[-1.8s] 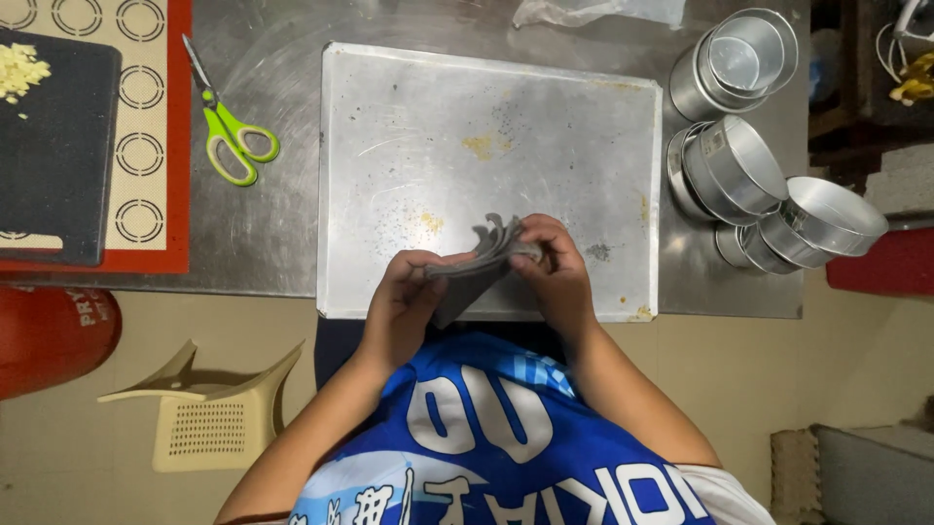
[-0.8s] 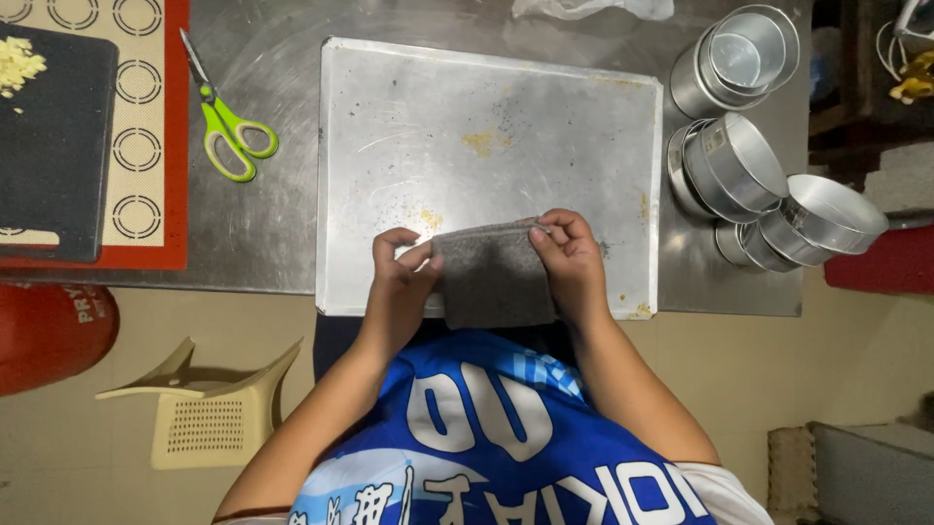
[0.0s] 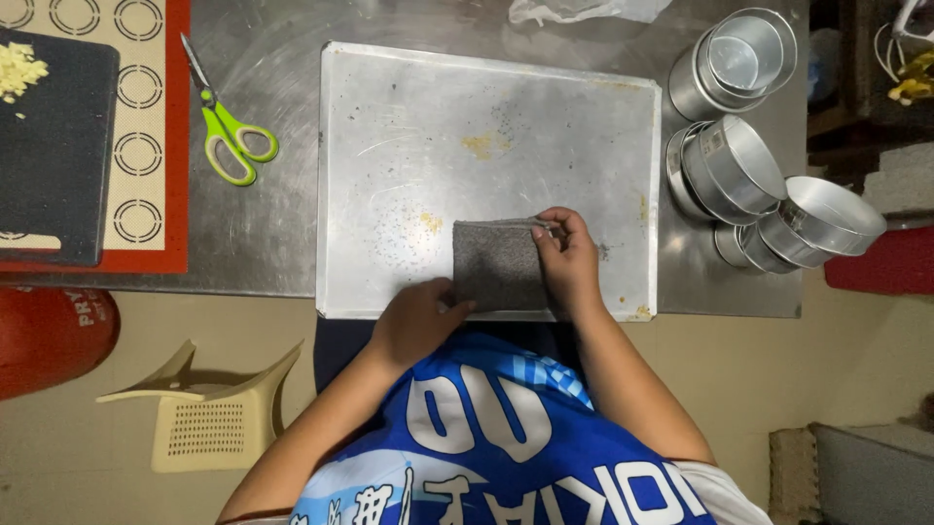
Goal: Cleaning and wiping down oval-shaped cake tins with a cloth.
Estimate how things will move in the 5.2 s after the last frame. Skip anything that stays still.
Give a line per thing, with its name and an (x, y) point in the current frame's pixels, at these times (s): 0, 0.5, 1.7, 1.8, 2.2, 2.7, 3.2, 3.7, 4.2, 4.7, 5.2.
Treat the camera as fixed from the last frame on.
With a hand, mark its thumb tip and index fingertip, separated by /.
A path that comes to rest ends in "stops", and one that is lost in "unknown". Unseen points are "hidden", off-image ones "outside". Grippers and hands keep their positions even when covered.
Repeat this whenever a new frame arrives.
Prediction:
grey cloth: (501, 265) (498, 263) (543, 214) (570, 172) (499, 98) (407, 250) (609, 200) (610, 218) (734, 194) (523, 296) (476, 263)
oval aluminium cake tin: (737, 168) (737, 168) (737, 168) (737, 168) (737, 168) (737, 168) (737, 168) (737, 168) (767, 125) (463, 260) (460, 258)
left hand: (470, 306)/(456, 304) (467, 297)/(452, 278) (369, 233)/(336, 190) (368, 233)/(335, 190) (363, 226)/(329, 189) (340, 225)/(322, 185) (366, 224)/(338, 187) (360, 222)/(349, 188) (358, 219)/(347, 185) (454, 306)/(426, 225) (456, 295)/(430, 228)
right hand: (535, 231)/(542, 217) (529, 233)/(535, 213) (510, 245)/(516, 190) (548, 197)/(557, 148) (486, 120)/(488, 72) (403, 302)/(366, 264) (575, 217)/(592, 177) (644, 183)/(645, 167) (762, 163)/(772, 158) (513, 297)/(506, 283) (494, 297)/(486, 249)

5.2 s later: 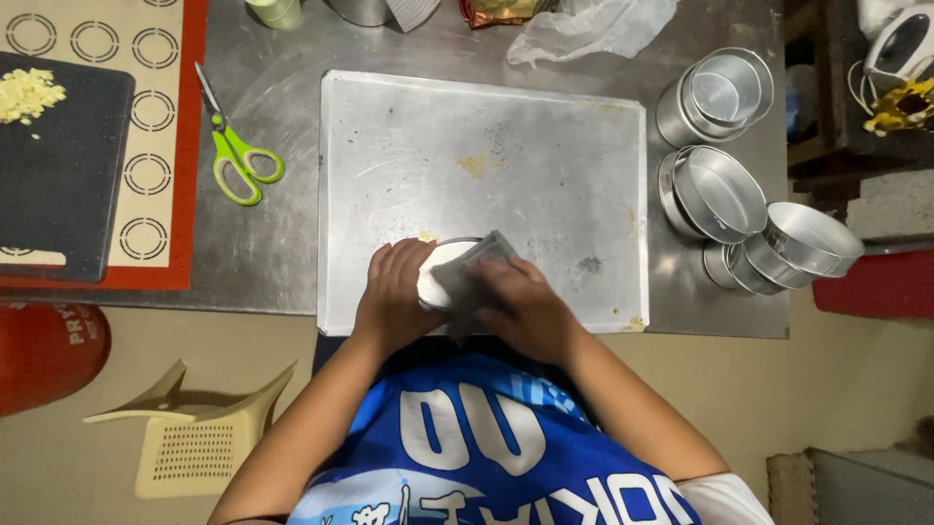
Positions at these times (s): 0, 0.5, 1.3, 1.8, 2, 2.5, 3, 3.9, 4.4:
grey cloth: (474, 277) (454, 280) (461, 282) (449, 302) (446, 301) (503, 248) (449, 283) (447, 274) (440, 284)
left hand: (453, 310)/(431, 244) (442, 315)/(431, 238) (438, 295)/(430, 238) (425, 293)/(429, 237) (422, 296)/(431, 240) (454, 313)/(428, 239) (451, 308)/(427, 239) (455, 304)/(422, 232) (444, 299)/(422, 233)
right hand: (491, 309)/(484, 264) (439, 325)/(430, 274) (451, 327)/(442, 266) (446, 313)/(432, 289) (448, 315)/(441, 297) (491, 270)/(500, 248) (452, 290)/(437, 279) (431, 288)/(440, 276) (454, 292)/(434, 281)

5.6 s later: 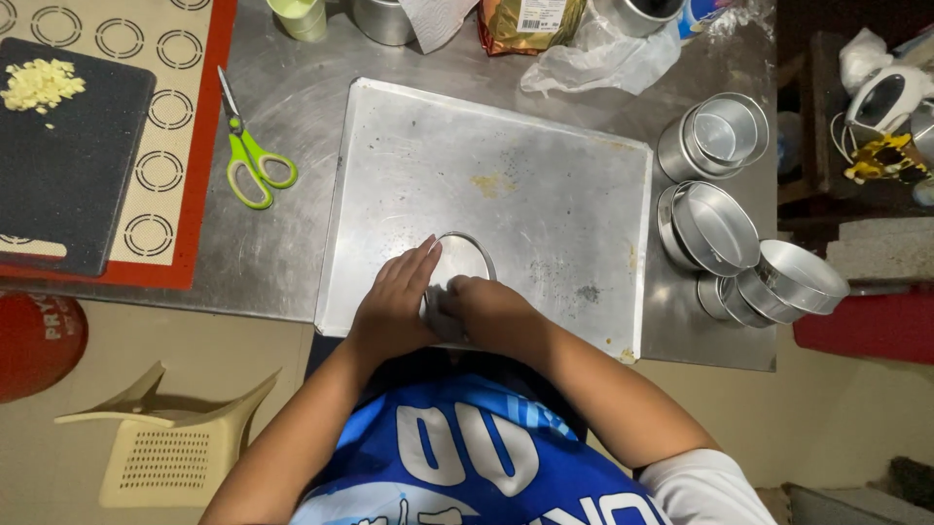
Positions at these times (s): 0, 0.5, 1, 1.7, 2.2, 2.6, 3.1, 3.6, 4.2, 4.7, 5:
grey cloth: (444, 303) (435, 290) (441, 309) (444, 294) (457, 283) (439, 287) (445, 309) (438, 306) (443, 284) (452, 317) (442, 294)
left hand: (450, 323)/(435, 246) (452, 327)/(433, 246) (449, 326)/(441, 253) (441, 319)/(436, 247) (442, 309)/(430, 245) (452, 333)/(436, 248) (434, 315)/(436, 247) (453, 323)/(434, 246) (460, 338)/(435, 247) (448, 323)/(440, 251) (457, 342)/(439, 248)
right hand: (447, 315)/(452, 308) (442, 296)/(430, 274) (443, 325)/(441, 323) (459, 307)/(443, 292) (470, 304)/(454, 283) (445, 305)/(438, 279) (465, 318)/(446, 289) (451, 317)/(452, 302) (451, 287)/(448, 257) (471, 330)/(475, 323) (450, 295)/(443, 264)

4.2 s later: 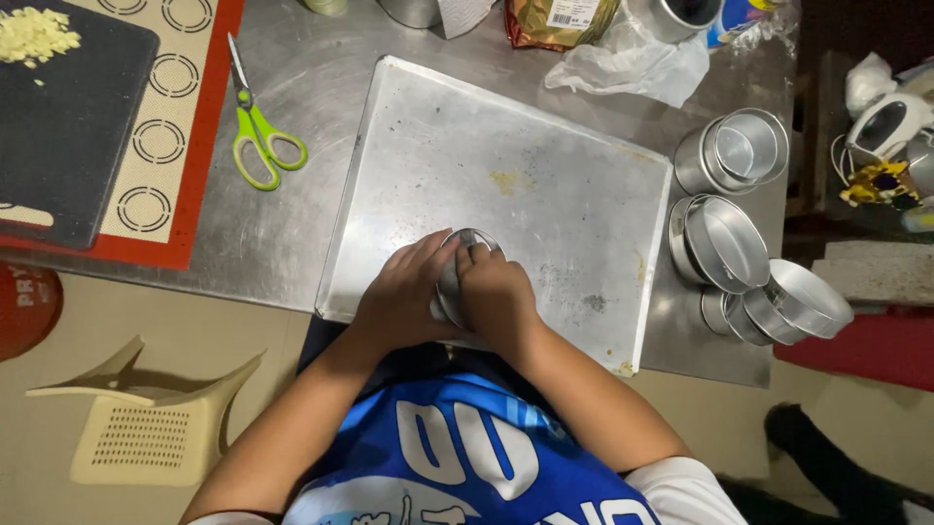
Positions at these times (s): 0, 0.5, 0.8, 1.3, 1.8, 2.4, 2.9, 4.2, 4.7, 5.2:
grey cloth: (457, 277) (461, 311) (454, 287) (461, 295) (446, 297) (479, 262) (458, 298) (444, 300) (452, 313) (464, 334)
oval aluminium cake tin: (468, 274) (476, 281) (471, 279) (489, 271) (483, 269) (483, 273) (501, 291) (476, 273) (481, 271) (469, 285)
left hand: (471, 334)/(455, 239) (460, 317)/(458, 244) (467, 337)/(459, 241) (450, 315)/(455, 240) (462, 337)/(459, 244) (464, 326)/(461, 246) (452, 317)/(470, 250) (463, 348)/(454, 245) (458, 321)/(459, 241) (454, 328)/(459, 245)
right hand: (465, 280)/(464, 250) (480, 325)/(484, 318) (462, 288)/(458, 256) (468, 320)/(471, 305) (451, 316)/(454, 288) (486, 286)/(483, 246) (476, 310)/(470, 292) (443, 323)/(451, 298) (455, 330)/(450, 303) (469, 335)/(455, 324)

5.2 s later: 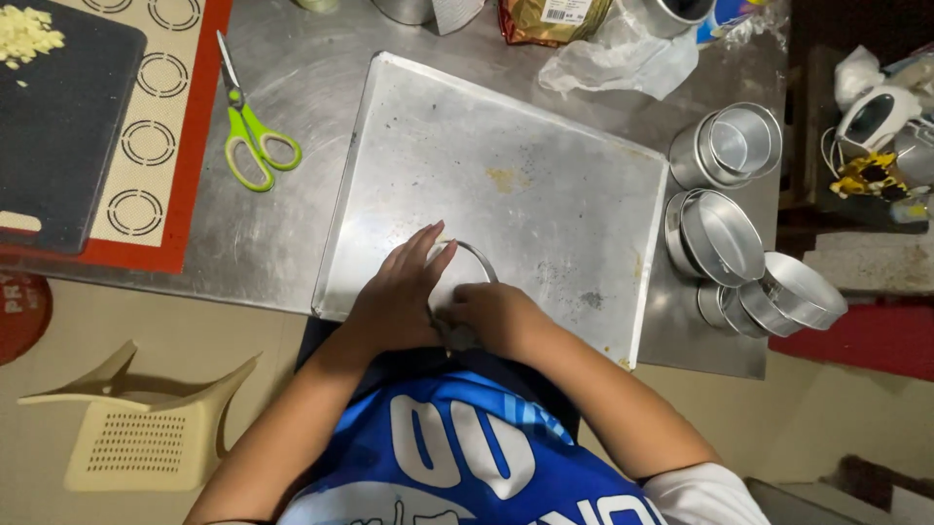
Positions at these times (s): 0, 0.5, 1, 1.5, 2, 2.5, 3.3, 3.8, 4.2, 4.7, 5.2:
grey cloth: (458, 330) (491, 295) (452, 308) (456, 270) (446, 305) (459, 267) (456, 283) (476, 266) (457, 303) (569, 263) (510, 308)
oval aluminium cake tin: (461, 281) (484, 283) (476, 280) (477, 273) (479, 279) (474, 274) (476, 277) (473, 277) (477, 272) (459, 230) (495, 264)
left hand: (448, 325)/(450, 241) (450, 316)/(452, 241) (450, 319)/(448, 257) (466, 319)/(453, 235) (459, 321)/(454, 240) (466, 322)/(450, 234) (462, 327)/(455, 238) (462, 324)/(459, 236) (449, 314)/(463, 261) (454, 300)/(465, 277) (494, 334)/(501, 316)
right hand: (463, 331)/(449, 320) (503, 318)/(490, 283) (451, 317)/(440, 308) (467, 278)/(463, 252) (453, 310)/(445, 303) (471, 277)/(466, 252) (465, 290)/(455, 272) (486, 272)/(487, 262) (456, 319)/(443, 300) (582, 265)/(576, 251) (517, 298)/(483, 290)

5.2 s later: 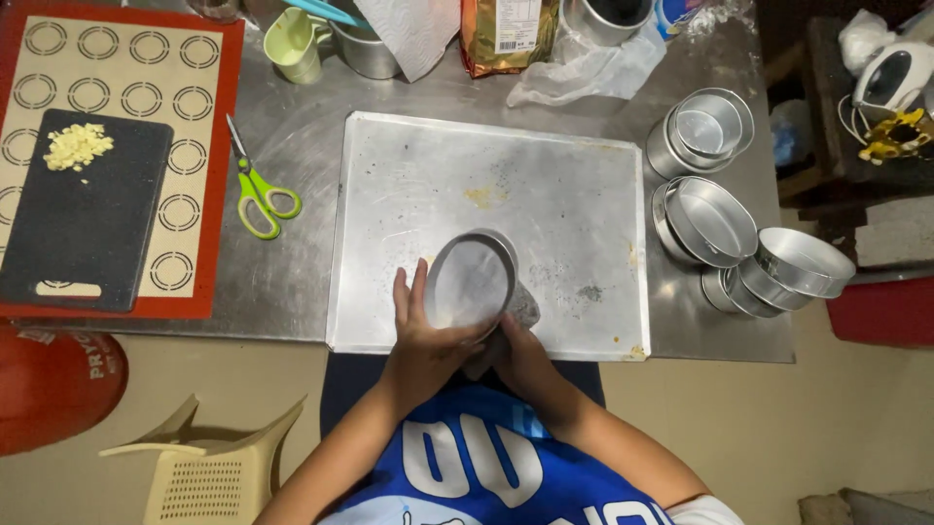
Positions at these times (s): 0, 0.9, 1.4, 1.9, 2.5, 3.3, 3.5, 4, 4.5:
grey cloth: (504, 324) (466, 330) (466, 315) (502, 268) (521, 301) (525, 308) (518, 325) stops
oval aluminium cake tin: (470, 281) (461, 305) (463, 334) (486, 315) (447, 245) (440, 264) (402, 243) (395, 246) (415, 244)
left hand: (478, 347)/(482, 329) (425, 314)/(460, 316) (461, 354)/(485, 353) (501, 385)/(508, 339) (429, 282)/(432, 271) (442, 309)/(436, 306) (417, 283)/(412, 281) (361, 270)/(363, 256) (413, 289)/(406, 258)
right hand: (508, 312)/(476, 309) (450, 401)/(439, 358) (471, 366)/(455, 329) (534, 265)/(483, 271) (547, 300)/(542, 301) (528, 318)/(527, 303) (530, 324)/(525, 311) (539, 314)/(531, 301) (536, 321)/(530, 311)

